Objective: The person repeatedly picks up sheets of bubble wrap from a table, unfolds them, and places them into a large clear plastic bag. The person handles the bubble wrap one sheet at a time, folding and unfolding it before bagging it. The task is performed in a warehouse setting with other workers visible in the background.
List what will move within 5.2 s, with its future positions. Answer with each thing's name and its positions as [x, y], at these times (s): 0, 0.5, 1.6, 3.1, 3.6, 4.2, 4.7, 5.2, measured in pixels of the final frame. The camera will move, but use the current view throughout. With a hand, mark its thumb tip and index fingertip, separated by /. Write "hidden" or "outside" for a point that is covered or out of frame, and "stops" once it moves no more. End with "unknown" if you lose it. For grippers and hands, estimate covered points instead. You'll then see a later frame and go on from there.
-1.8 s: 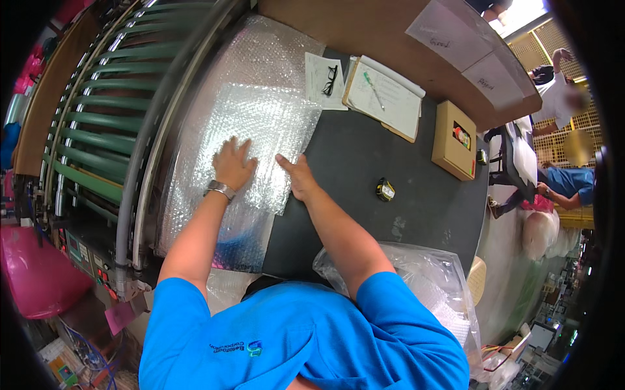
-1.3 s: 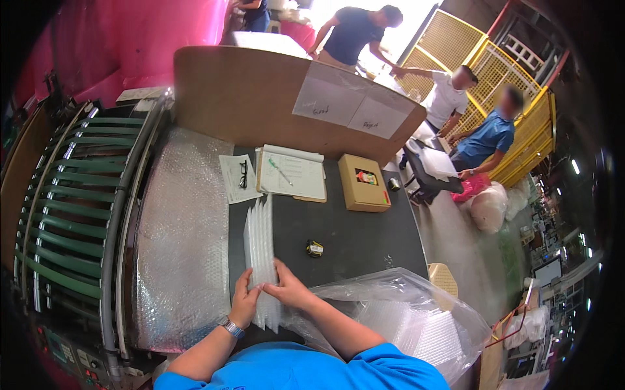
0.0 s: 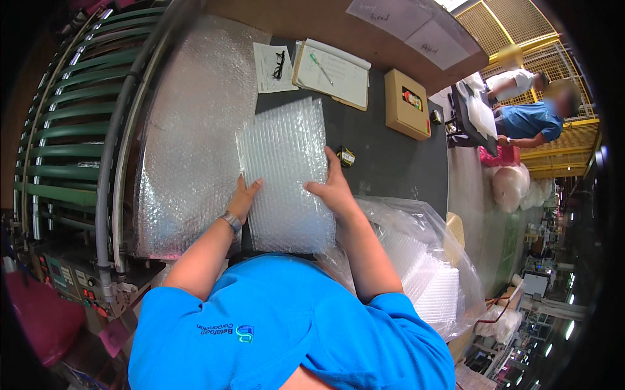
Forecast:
stack of bubble wrap sheets: [286, 178] [302, 189] [279, 163] [390, 212] [382, 216] [372, 208] [386, 227] [385, 227]
left hand: [258, 179]/[253, 174] [257, 176]/[248, 127] [238, 189]/[247, 172] [346, 228]/[341, 190] [340, 233]/[336, 196] [336, 234]/[332, 199] [341, 241]/[334, 201] [341, 244]/[334, 203]
right hand: [310, 183]/[329, 148] [342, 168]/[318, 164] [359, 188]/[348, 178] [442, 235]/[436, 232] [440, 238]/[432, 236] [468, 241]/[454, 247] [458, 228]/[447, 229] [458, 221]/[450, 223]

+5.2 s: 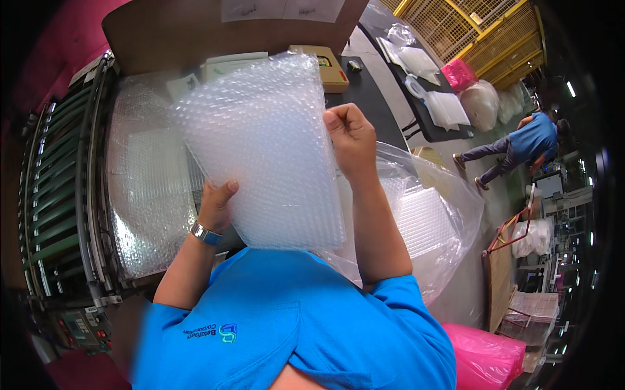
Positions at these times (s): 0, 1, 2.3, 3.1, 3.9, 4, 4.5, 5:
stack of bubble wrap sheets: [268, 152] [271, 153] [273, 152] [250, 139] [181, 129] [186, 126] [179, 124] [174, 128]
left hand: [235, 184]/[233, 161] [240, 185]/[237, 162] [247, 177]/[236, 154] [225, 167]/[214, 147] [157, 172]/[168, 153] [160, 171]/[169, 151] [154, 171]/[162, 146] [146, 173]/[162, 148]
right hand: [336, 109]/[334, 118] [389, 90]/[372, 105] [363, 89]/[353, 98] [353, 97]/[344, 108] [331, 106]/[325, 121] [300, 122]/[299, 134] [329, 113]/[323, 121] [313, 124]/[310, 123]

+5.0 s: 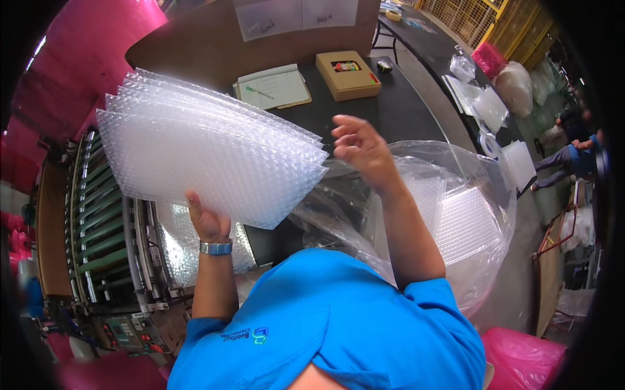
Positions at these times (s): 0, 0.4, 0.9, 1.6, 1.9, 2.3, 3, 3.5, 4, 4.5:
stack of bubble wrap sheets: [210, 151] [195, 152] [187, 150] [206, 142] [204, 142] [208, 141] [181, 151] [189, 152] [279, 161] [345, 147]
left hand: [187, 194]/[201, 169] [184, 200]/[179, 172] [185, 210]/[172, 178] [196, 200]/[180, 174] [198, 204]/[181, 175] [199, 207]/[181, 175] [169, 211]/[159, 174] [159, 189]/[169, 174] [234, 179]/[238, 161] [242, 182]/[259, 171]
right hand: [341, 135]/[339, 134] [365, 131]/[359, 137] [360, 132]/[358, 143] [364, 128]/[358, 144] [365, 131]/[360, 145] [339, 147]/[338, 156] [349, 137]/[344, 146] [335, 163]/[333, 162] [312, 159]/[323, 126] [382, 144]/[361, 143]

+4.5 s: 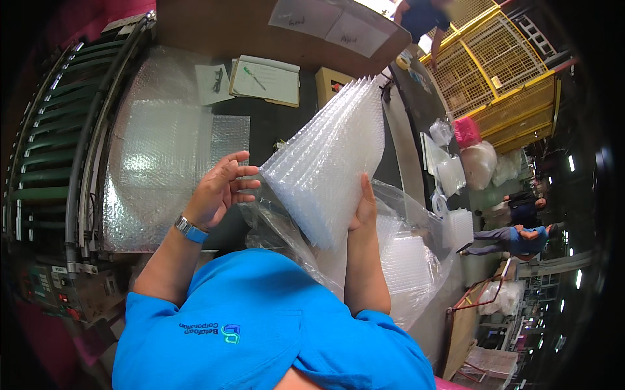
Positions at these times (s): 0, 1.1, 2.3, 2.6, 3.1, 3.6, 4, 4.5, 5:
stack of bubble wrap sheets: [330, 164] [295, 170] [316, 171] [317, 170] [425, 209] [443, 265] [467, 286] [465, 294] [407, 278]
large clear plastic bag: [391, 258] [391, 258] [391, 258] [391, 258] [356, 279] [388, 237] [432, 231] [352, 232] [394, 261]
left hand: [230, 161]/[246, 155] [293, 117]/[284, 133] [244, 120]/[244, 142] [271, 163]/[266, 175] [257, 193]/[245, 185] [354, 163]/[376, 164] [405, 219]/[438, 184] [374, 241]/[397, 192] [297, 290]/[364, 224]
right hand: [367, 175]/[344, 166] [358, 187]/[343, 170] [371, 190]/[355, 173] [368, 191]/[354, 173] [392, 233]/[409, 230] [407, 281]/[407, 288] [415, 298]/[418, 299] [467, 328]/[474, 346] [377, 298]/[391, 288]

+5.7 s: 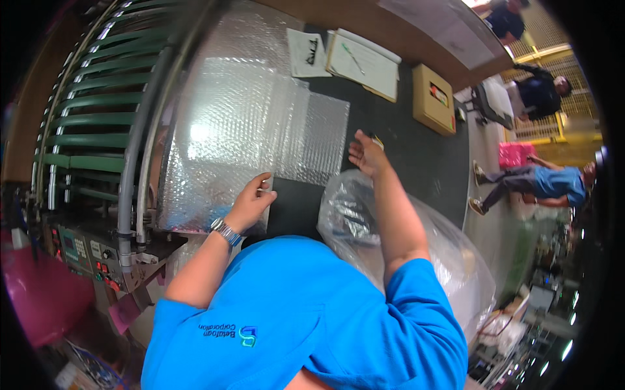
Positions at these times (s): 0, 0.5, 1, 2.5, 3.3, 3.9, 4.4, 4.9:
stack of bubble wrap sheets: [264, 122] [258, 118] [253, 122] [332, 155] [321, 151] [351, 184] [413, 204] [410, 183]
left hand: [273, 196]/[268, 176] [250, 173]/[246, 160] [250, 171]/[248, 163] [319, 164]/[308, 155] [265, 150]/[283, 143] [302, 197]/[304, 156] [359, 224]/[351, 164] [358, 212]/[348, 155]
right hand: [359, 133]/[355, 136] [330, 140]/[329, 137] [321, 147]/[321, 139] [315, 160]/[345, 144] [349, 188]/[375, 135] [473, 187]/[479, 148] [537, 188]/[529, 190] [514, 190]/[507, 187]

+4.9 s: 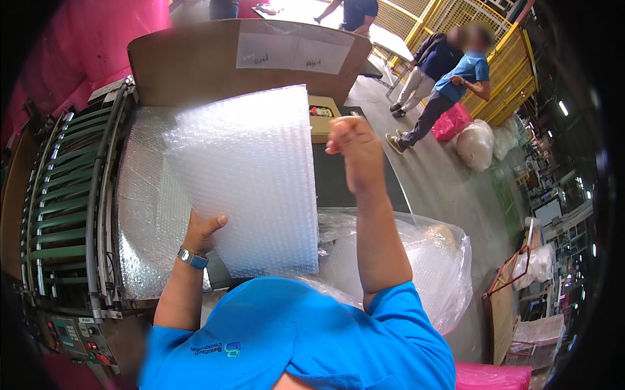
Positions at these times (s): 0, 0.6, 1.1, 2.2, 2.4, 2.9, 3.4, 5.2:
stack of bubble wrap sheets: [254, 180] [259, 182] [246, 175] [229, 177] [231, 178] [231, 173] [230, 173] [209, 171]
left hand: [225, 220]/[215, 187] [234, 221]/[219, 188] [222, 213]/[210, 187] [205, 222]/[196, 196] [205, 222]/[196, 198] [200, 219]/[196, 194] [198, 222]/[191, 193] [186, 215]/[175, 186]
right hand: [339, 125]/[335, 129] [321, 132]/[321, 144] [353, 146]/[345, 148] [337, 157]/[330, 168] [295, 179]/[297, 184] [301, 178]/[299, 187] [306, 163]/[302, 174] [304, 178]/[302, 184]

